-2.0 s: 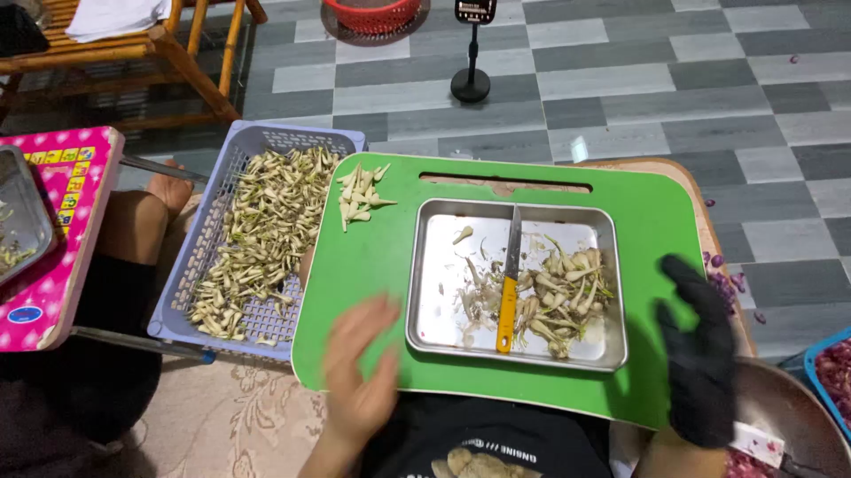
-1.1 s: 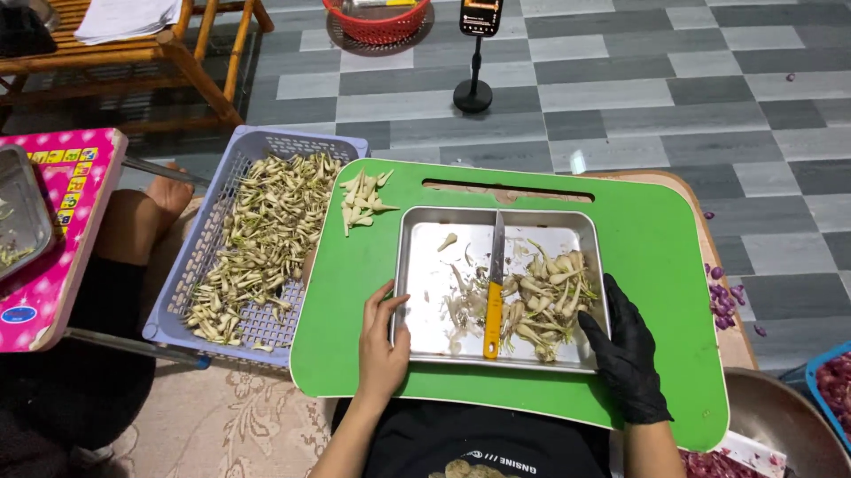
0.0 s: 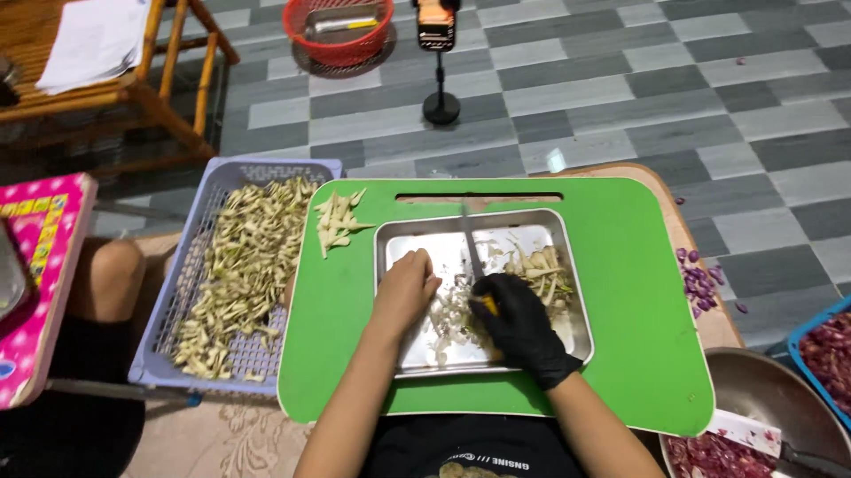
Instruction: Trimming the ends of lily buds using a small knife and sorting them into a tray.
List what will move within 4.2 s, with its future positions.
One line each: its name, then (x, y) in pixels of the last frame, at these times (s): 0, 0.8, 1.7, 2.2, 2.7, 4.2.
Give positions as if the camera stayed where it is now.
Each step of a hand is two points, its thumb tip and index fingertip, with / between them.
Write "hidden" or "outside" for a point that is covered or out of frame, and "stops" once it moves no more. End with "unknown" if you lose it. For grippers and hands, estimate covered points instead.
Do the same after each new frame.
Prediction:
small knife with yellow handle: (479, 276) (462, 279) (453, 283) (456, 286) (457, 278) (455, 290)
pale lily bud: hidden (406, 259) (438, 274) (441, 270) (445, 278) (433, 283)
left hand: (440, 282)/(426, 276) (421, 255)/(420, 258) (446, 286)/(444, 265) (443, 283)/(442, 259) (444, 277)/(454, 272) (449, 292)/(438, 273)
right hand: (469, 303)/(474, 288) (463, 303)/(467, 261) (466, 314)/(456, 274) (469, 313)/(465, 267) stops

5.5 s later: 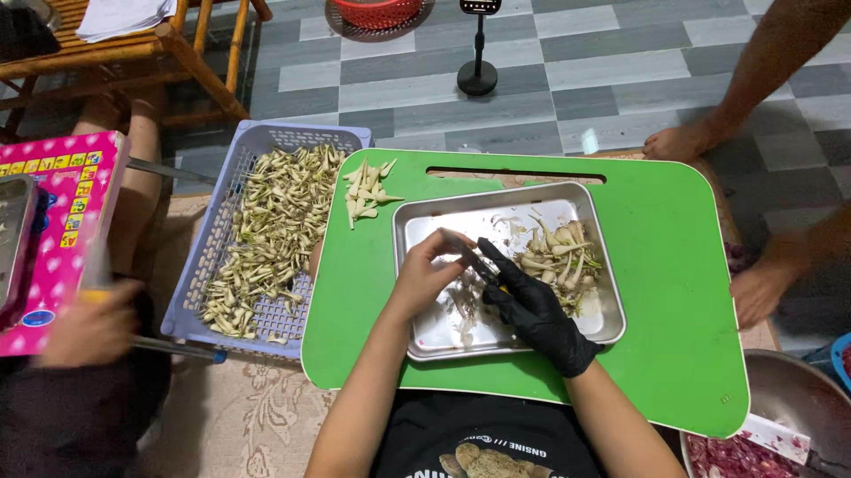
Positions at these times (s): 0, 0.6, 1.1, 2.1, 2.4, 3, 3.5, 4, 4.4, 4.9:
left hand: (468, 266)/(471, 240) (470, 268)/(470, 250) (471, 266)/(469, 253) (473, 267)/(468, 260) (470, 270)/(468, 257) (477, 267)/(473, 258) (471, 268)/(467, 251) (471, 269)/(462, 247) (472, 269)/(455, 246) (472, 266)/(453, 253)
right hand: (483, 287)/(482, 247) (484, 300)/(476, 263) (488, 302)/(478, 266) (489, 297)/(482, 266) (487, 283)/(477, 259) (492, 293)/(483, 259) (496, 294)/(485, 262) (493, 293)/(483, 262) (495, 294)/(484, 264) (497, 280)/(486, 248)

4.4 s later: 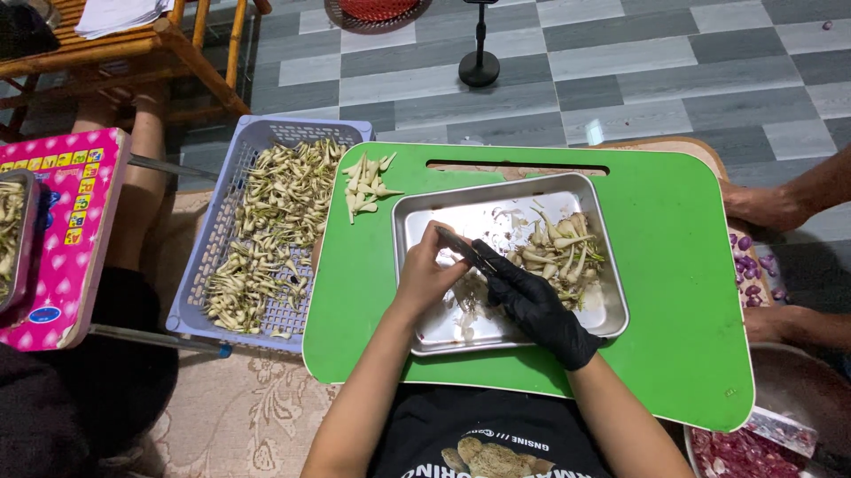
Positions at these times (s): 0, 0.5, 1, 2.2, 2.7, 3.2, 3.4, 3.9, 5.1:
small knife with yellow handle: (484, 266) (488, 257) (488, 263) (487, 257) (490, 260) (490, 263) (487, 262) (485, 264) (561, 264)
pale lily bud: (452, 255) (465, 249) (464, 252) (464, 248) (465, 249) (357, 197) stops
left hand: (473, 264)/(456, 241) (473, 261)/(454, 248) (474, 259)/(462, 244) (472, 256)/(461, 235) (476, 258)/(466, 245) (360, 202)/(357, 188) (365, 197)/(356, 186) (358, 200)/(355, 187) (410, 281)/(423, 250)
right hand: (496, 289)/(486, 259) (499, 275)/(487, 243) (501, 294)/(493, 253) (498, 272)/(488, 243) (492, 280)/(494, 243) (492, 272)/(494, 235) (489, 276)/(491, 243) (487, 280)/(486, 248) (553, 258)/(556, 237)

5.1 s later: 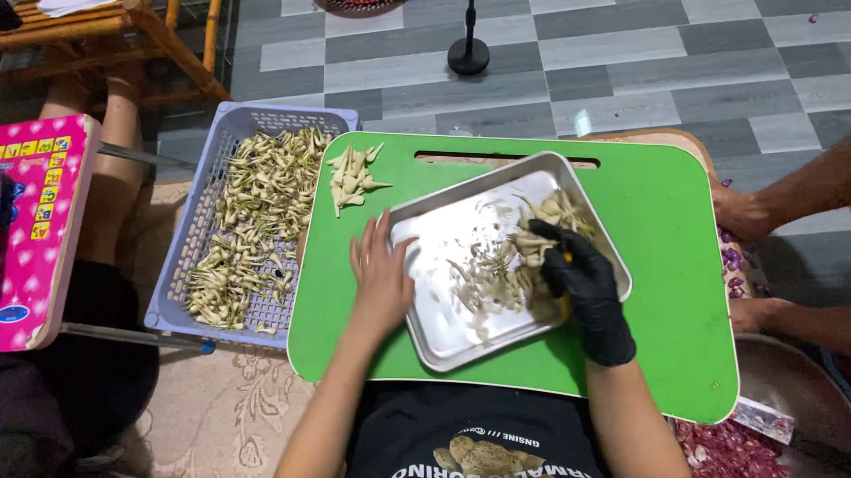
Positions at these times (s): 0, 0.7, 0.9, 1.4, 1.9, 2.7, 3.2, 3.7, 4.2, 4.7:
metal tray: (503, 260) (485, 284) (495, 305) stops
small knife with yellow handle: (556, 259) (545, 230) (664, 147) (723, 220) (727, 250) (524, 258) (511, 268) (494, 265) (519, 265) (501, 274)
green lap table: (512, 270) (512, 270) (512, 270) (511, 277) (510, 296) stops
left hand: (402, 276)/(415, 244) (476, 325)/(488, 296) (312, 180)/(303, 167) (312, 293)/(310, 287) (299, 310)/(302, 312) (456, 259)/(464, 241) (466, 253)/(467, 238) (474, 259)/(478, 234) (465, 248)/(476, 236) (461, 250)/(459, 244)
right hand: (548, 252)/(551, 231) (545, 205)/(526, 184) (673, 128)/(632, 118) (699, 215)/(696, 209) (707, 239)/(700, 237) (526, 221)/(484, 233) (517, 256)/(494, 233) (488, 265)/(478, 223) (518, 254)/(501, 225) (495, 270)/(482, 238)

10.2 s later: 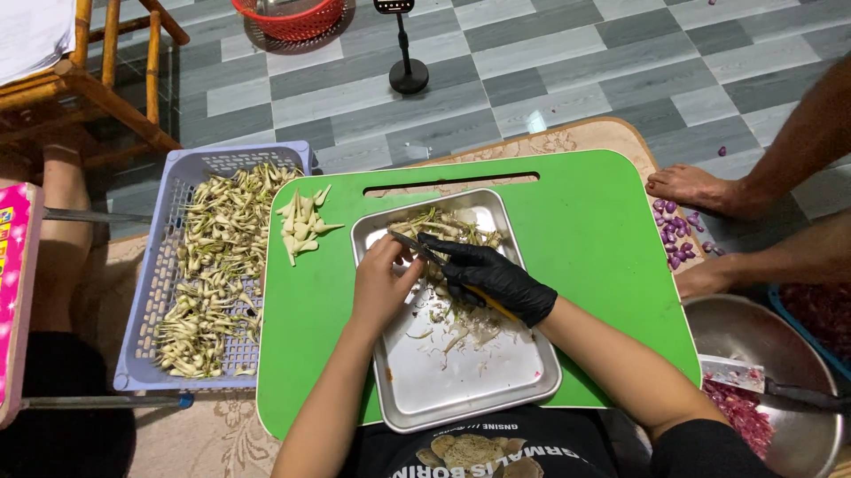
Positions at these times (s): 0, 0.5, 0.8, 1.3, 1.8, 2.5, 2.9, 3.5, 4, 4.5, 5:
small knife with yellow handle: (449, 271) (450, 271) (448, 270) (448, 270) (448, 268) (467, 252) (470, 272) (449, 279) (447, 278) (461, 273) (450, 279)
pale lily bud: (408, 258) (409, 257) (407, 257) (409, 258) (420, 260) (429, 251) (423, 246) (403, 255) (405, 255) (430, 257) (408, 263)
left hand: (421, 260)/(408, 261) (419, 262)/(413, 262) (418, 260)/(414, 260) (418, 260)/(414, 258) (426, 261)/(422, 260) (439, 256)/(435, 247) (425, 248)/(425, 239) (412, 256)/(411, 248) (412, 253)/(407, 252) (437, 263)/(438, 264) (417, 260)/(412, 255)
right hand: (438, 269)/(424, 244) (441, 271)/(426, 246) (437, 270)/(420, 244) (437, 271)/(424, 247) (442, 269)/(433, 252) (458, 243)/(445, 225) (459, 260)/(441, 235) (439, 275)/(421, 245) (445, 277)/(423, 247) (450, 263)/(436, 243) (443, 277)/(426, 243)

